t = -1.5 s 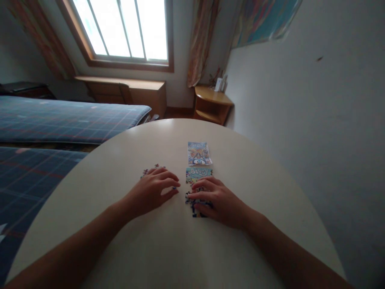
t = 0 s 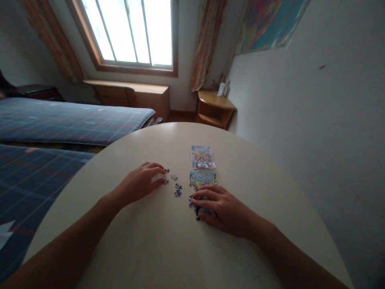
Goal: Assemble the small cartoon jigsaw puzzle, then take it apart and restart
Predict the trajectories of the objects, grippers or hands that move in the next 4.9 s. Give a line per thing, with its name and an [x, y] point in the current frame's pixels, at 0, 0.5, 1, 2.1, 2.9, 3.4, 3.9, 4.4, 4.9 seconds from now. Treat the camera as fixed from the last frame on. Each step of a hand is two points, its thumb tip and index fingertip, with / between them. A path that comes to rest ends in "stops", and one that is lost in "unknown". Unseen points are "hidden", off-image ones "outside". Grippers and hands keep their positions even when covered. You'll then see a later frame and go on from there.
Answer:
left hand: [164, 179]/[166, 176] [178, 191]/[177, 183] [189, 204]/[187, 177] [191, 207]/[199, 188] [192, 209]/[198, 192] [191, 209]/[199, 191] [173, 181]/[177, 172] [173, 184]/[177, 181] [170, 181]/[172, 177]
right hand: [200, 214]/[190, 203] [199, 204]/[193, 195] [195, 199]/[192, 195] [202, 190]/[197, 188] [203, 197]/[198, 194] [203, 198]/[197, 194] stops

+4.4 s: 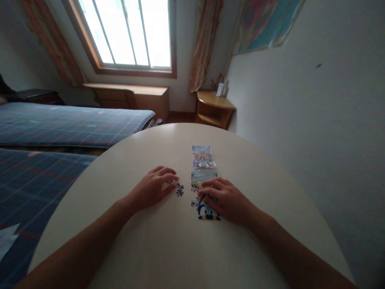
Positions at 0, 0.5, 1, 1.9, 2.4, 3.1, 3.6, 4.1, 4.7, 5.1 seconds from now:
small multicolored jigsaw piece: [168, 181] [168, 181] [168, 181] [168, 181] [168, 181] [168, 181] [168, 181] [167, 183] [196, 195] [194, 190]
left hand: [175, 184]/[179, 181] [171, 181]/[173, 177] [174, 183]/[178, 178] [175, 182]/[176, 183] [174, 181]/[176, 181] [161, 181]/[162, 180] [166, 183]/[167, 180] [168, 185]/[167, 186] [198, 199]/[194, 198] [187, 196]/[190, 192]

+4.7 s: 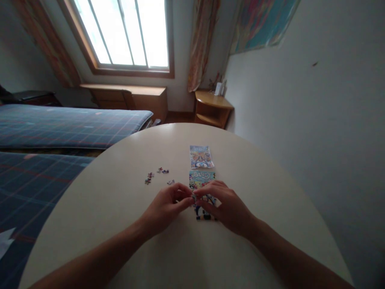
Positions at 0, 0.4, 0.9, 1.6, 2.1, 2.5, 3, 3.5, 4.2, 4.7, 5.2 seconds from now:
left hand: [195, 200]/[192, 198] [185, 197]/[188, 192] [187, 204]/[190, 192] [188, 204]/[195, 194] [190, 207]/[195, 197] [190, 204]/[195, 197] [186, 195]/[193, 189] [188, 192]/[192, 191] [187, 190]/[190, 188] [188, 191]/[188, 193] [186, 192]/[189, 193]
right hand: [197, 202]/[195, 196] [198, 196]/[193, 191] [195, 195]/[191, 190] [197, 194]/[193, 189] [198, 196]/[194, 191] [196, 195]/[194, 192] [197, 191]/[196, 189] [197, 190]/[194, 188] stops

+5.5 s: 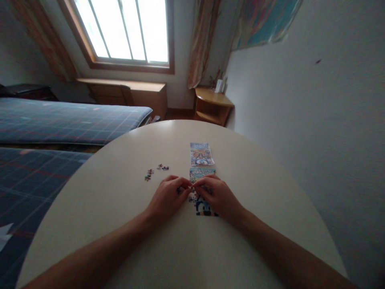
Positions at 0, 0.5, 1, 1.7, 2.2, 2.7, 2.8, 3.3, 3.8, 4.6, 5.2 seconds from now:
pale jigsaw piece: [170, 179] [170, 179] [170, 179] [170, 179] [170, 179] [170, 179] [170, 179] [170, 179] [170, 179] [170, 180] [163, 181]
left hand: [188, 189]/[190, 188] [188, 190]/[194, 190] [188, 188]/[190, 188] [187, 190]/[191, 191] [172, 178]/[173, 175] [151, 166]/[151, 163] [152, 166]/[151, 163] [151, 171]/[151, 170] [154, 173]/[156, 170] [169, 180]/[172, 180] [147, 172]/[147, 169]
right hand: [196, 187]/[193, 187] [197, 190]/[193, 187] [196, 193]/[192, 186] [195, 198]/[193, 195] [196, 201]/[192, 200] [198, 208]/[192, 200] [198, 210]/[193, 201] [199, 203]/[193, 195] stops

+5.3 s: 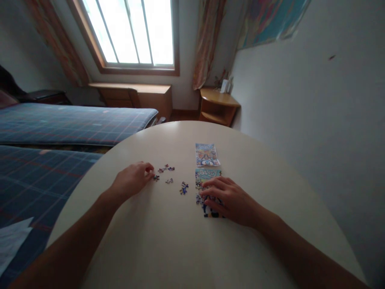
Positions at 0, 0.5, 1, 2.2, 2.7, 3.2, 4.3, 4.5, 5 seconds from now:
pale jigsaw piece: [169, 181] [169, 181] [169, 181] [197, 192] [197, 187] [198, 188] [200, 190] [199, 190] [205, 182]
left hand: [152, 172]/[152, 173] [156, 177]/[154, 176] [164, 177]/[162, 176] [195, 190]/[191, 194] [190, 189]/[193, 187] [190, 192]/[195, 191] [173, 174]/[175, 172] [165, 169]/[166, 165] [160, 165]/[162, 165]
right hand: [206, 201]/[201, 196] [206, 202]/[201, 196] [206, 202]/[200, 196] [197, 202]/[198, 191] [202, 193]/[197, 187] [203, 193]/[197, 184] [202, 195]/[199, 191] [201, 194]/[199, 191] [207, 181]/[207, 184]

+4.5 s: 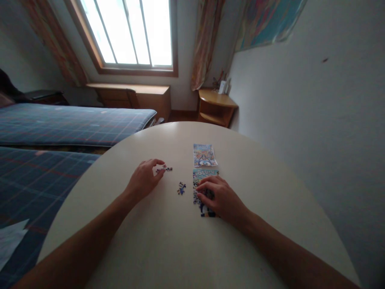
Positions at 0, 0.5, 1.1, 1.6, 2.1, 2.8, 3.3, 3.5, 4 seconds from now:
pale jigsaw piece: [197, 190] [203, 183] [224, 177] [224, 176] [224, 176] [224, 177] [225, 177] stops
small patterned jigsaw piece: [164, 167] [164, 167] [164, 167] [163, 168] [164, 167] [166, 167] [192, 183] [195, 185] [196, 187]
left hand: [163, 169]/[164, 165] [157, 165]/[160, 165] [158, 170]/[158, 169] [165, 168]/[166, 168] [163, 168]/[166, 166] [162, 169]/[167, 166] [192, 191]/[190, 182] [195, 192]/[192, 183] [187, 188]/[192, 186]
right hand: [198, 195]/[197, 191] [204, 182]/[204, 184] [226, 176]/[230, 181] unknown

